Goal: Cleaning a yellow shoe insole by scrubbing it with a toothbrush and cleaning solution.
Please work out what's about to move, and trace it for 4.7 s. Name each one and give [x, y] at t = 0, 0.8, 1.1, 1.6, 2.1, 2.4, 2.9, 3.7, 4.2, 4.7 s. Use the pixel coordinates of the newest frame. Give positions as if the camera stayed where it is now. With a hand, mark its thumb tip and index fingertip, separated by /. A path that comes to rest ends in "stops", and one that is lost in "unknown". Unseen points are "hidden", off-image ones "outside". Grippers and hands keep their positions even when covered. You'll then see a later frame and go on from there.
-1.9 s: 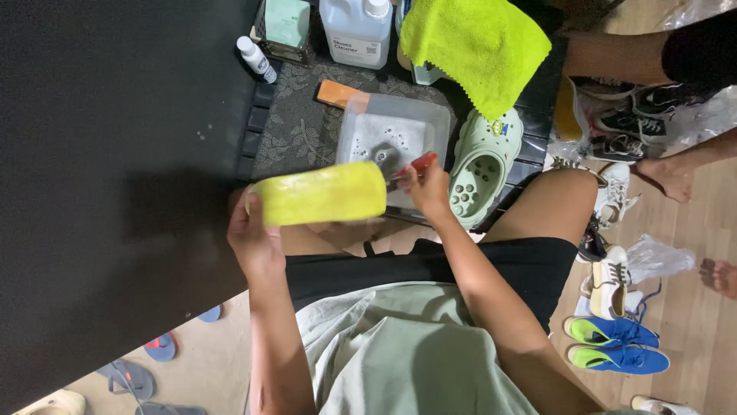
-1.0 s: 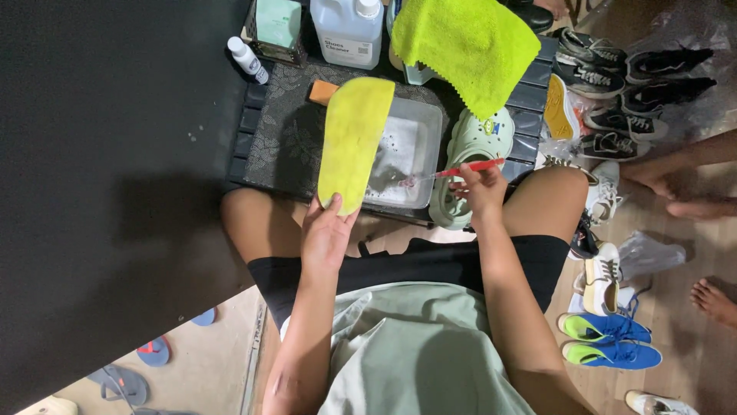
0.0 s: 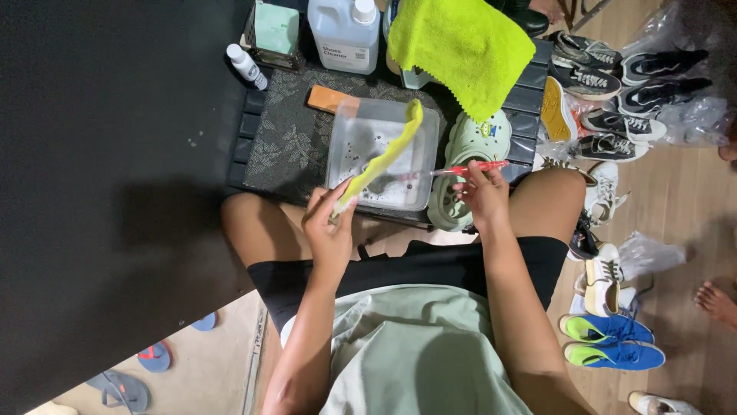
yellow shoe insole: [382, 160] [408, 166] [395, 167] [397, 166] [392, 168] [392, 168] [386, 171] [397, 166] [396, 164] [399, 175]
red toothbrush: [449, 171] [437, 167] [448, 161] [436, 168] [427, 175] [432, 173] [450, 161] [436, 171] [437, 167] [439, 163]
left hand: [355, 200]/[350, 177] [383, 203]/[391, 179] [384, 198]/[393, 179] [383, 202]/[399, 182] [389, 202]/[405, 187] [391, 205]/[406, 188] [384, 200]/[404, 184] [390, 197]/[400, 180] [392, 198]/[401, 182] [392, 198]/[404, 189]
right hand: [473, 162]/[475, 168] [466, 146]/[462, 147] [474, 140]/[472, 142] [462, 143]/[457, 145] [444, 150]/[446, 155] [450, 151]/[451, 156] [477, 135]/[471, 140] [460, 146]/[458, 154] [462, 142]/[462, 150] [464, 139]/[463, 145]

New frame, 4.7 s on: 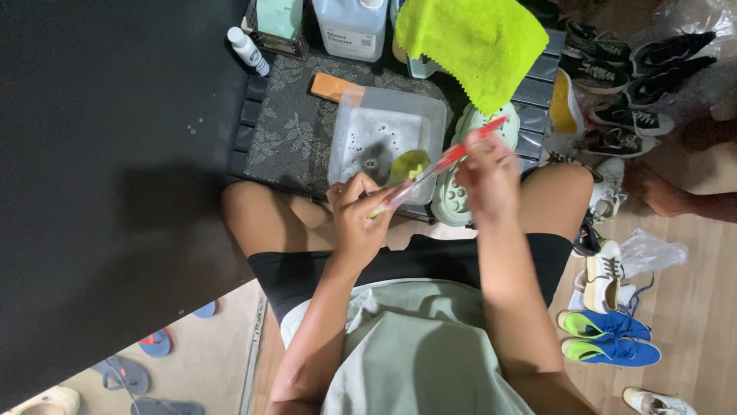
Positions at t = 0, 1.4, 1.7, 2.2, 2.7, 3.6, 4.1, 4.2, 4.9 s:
yellow shoe insole: [407, 171] [407, 180] [414, 166] [413, 197] [407, 186] [404, 180] [407, 174] stops
red toothbrush: [447, 160] [429, 169] [429, 169] [447, 158] [443, 162] [449, 161] [430, 170] [455, 157] [458, 155]
left hand: [398, 195]/[412, 185] [399, 194]/[400, 177] [394, 194]/[395, 176] [398, 194]/[390, 174] [394, 193]/[386, 176] [388, 188]/[382, 173] [392, 192]/[382, 179] [393, 191]/[386, 178] [398, 191]/[391, 177]
right hand: [473, 136]/[472, 143] [450, 144]/[449, 145] [455, 138]/[452, 143] [480, 130]/[477, 131] [478, 138]/[477, 135] [479, 138]/[478, 135] [460, 145]/[460, 140] [488, 134]/[488, 128] [493, 133]/[491, 130]

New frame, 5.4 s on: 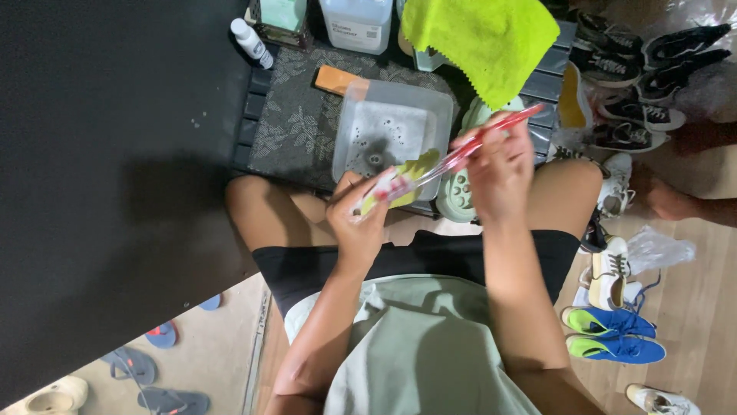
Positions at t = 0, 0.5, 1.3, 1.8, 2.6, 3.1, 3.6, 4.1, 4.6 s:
yellow shoe insole: [411, 175] [410, 156] [402, 161] [390, 163] [388, 165] [411, 152] [364, 167] [351, 150] [344, 123]
red toothbrush: [458, 153] [439, 167] [452, 159] [471, 151] [466, 156] [437, 174] [512, 129] [399, 172] [444, 150]
left hand: [395, 188]/[386, 174] [399, 185]/[398, 174] [402, 184]/[403, 184] [399, 187]/[406, 186] [395, 183]/[411, 179] [396, 184]/[404, 179] [344, 174]/[321, 168] [307, 174]/[303, 170] [332, 165]/[317, 148]
right hand: [493, 131]/[494, 126] [473, 137]/[474, 136] [486, 131]/[485, 130] [507, 121]/[506, 120] [497, 130]/[497, 129] [472, 141]/[471, 140] [542, 120]/[548, 124] [397, 173]/[402, 169] [466, 141]/[466, 145]

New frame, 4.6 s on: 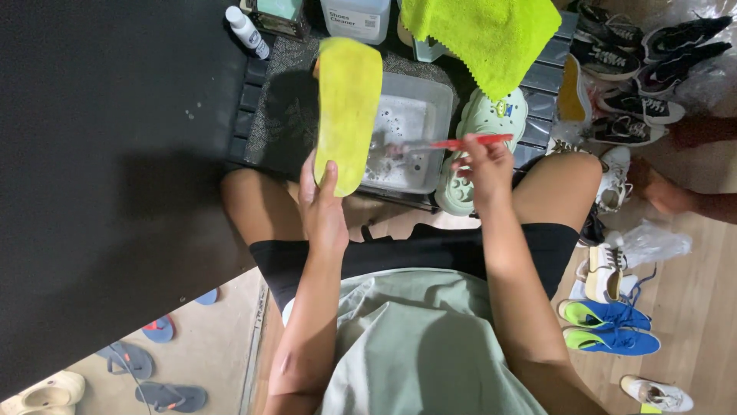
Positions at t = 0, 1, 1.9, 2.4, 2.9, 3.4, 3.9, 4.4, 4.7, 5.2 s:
yellow shoe insole: [347, 115] [410, 119] [425, 145] [419, 141] [426, 151] [421, 146] [422, 144] [422, 147] stops
red toothbrush: [447, 145] [471, 159] [458, 143] [471, 142] [441, 157] [473, 136] [450, 149] [437, 158] [436, 159] [470, 142]
left hand: [334, 159]/[318, 141] [368, 171]/[367, 160] [385, 181]/[383, 175] [383, 176]/[385, 172] [387, 180]/[390, 175] [398, 182]/[381, 167] stops
right hand: [469, 136]/[469, 140] [488, 148]/[488, 153] [492, 120]/[488, 120] [504, 119]/[503, 125] [469, 131]/[469, 135] [506, 113]/[504, 121] [477, 126]/[478, 127] [463, 138]/[463, 136] [464, 140]/[464, 140] [512, 119]/[509, 117]

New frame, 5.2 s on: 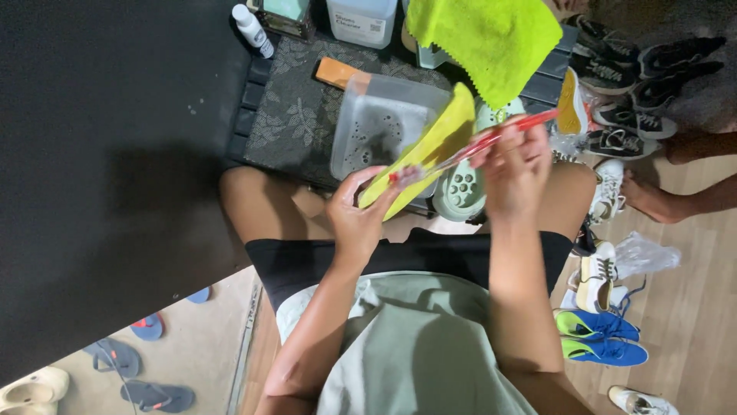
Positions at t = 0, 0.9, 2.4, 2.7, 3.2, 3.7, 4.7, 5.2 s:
red toothbrush: [472, 148] [512, 149] [467, 162] [465, 163] [483, 153] [501, 147] [460, 162] [480, 157]
left hand: [404, 186]/[385, 166] [387, 182]/[377, 160] [391, 191]/[399, 183] [393, 193]/[401, 186] [397, 189]/[402, 187] [392, 187]/[399, 187] [395, 195]/[391, 184] [397, 190]/[400, 183]
right hand: [513, 126]/[510, 124] [553, 134]/[552, 134] [500, 139]/[499, 141] [494, 138]/[493, 140] [516, 130]/[512, 131] [543, 125]/[538, 128] [490, 140]/[486, 141] [512, 134]/[508, 137]

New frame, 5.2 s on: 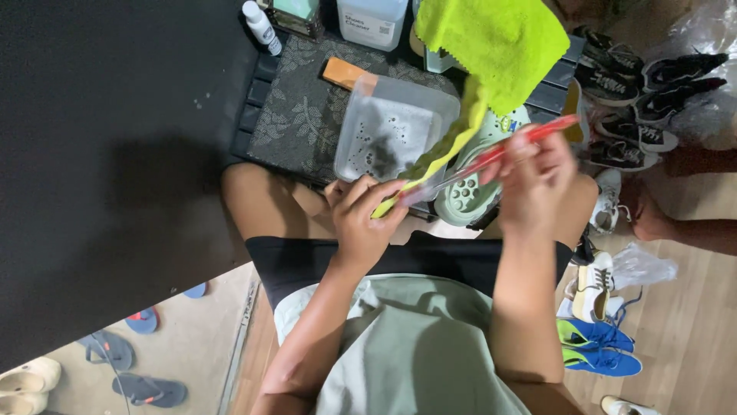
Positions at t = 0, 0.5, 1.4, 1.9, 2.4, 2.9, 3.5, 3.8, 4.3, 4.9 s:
yellow shoe insole: [441, 151] [442, 144] [447, 146] [409, 148] [361, 135] [374, 137] [393, 130] [421, 142] [443, 163] [439, 155]
red toothbrush: [487, 158] [506, 151] [475, 156] [534, 132] [429, 162] [467, 168] [474, 173] [520, 158] [494, 167] [469, 168]
left hand: [405, 189]/[409, 182] [401, 187]/[409, 181] [406, 191]/[409, 185] [378, 187]/[374, 172] [350, 180]/[330, 160] [357, 174]/[345, 154] [374, 173]/[370, 163] [383, 181]/[388, 165] [404, 193]/[409, 177] [408, 195]/[412, 182]
right hand: [520, 135]/[516, 139] [541, 126]/[536, 130] [503, 136]/[498, 137] [566, 124]/[567, 124] [423, 159]/[430, 162] [492, 161]/[499, 161] [498, 163]/[502, 166] [558, 149]/[554, 147] [517, 153]/[520, 150] [488, 153]/[483, 149]

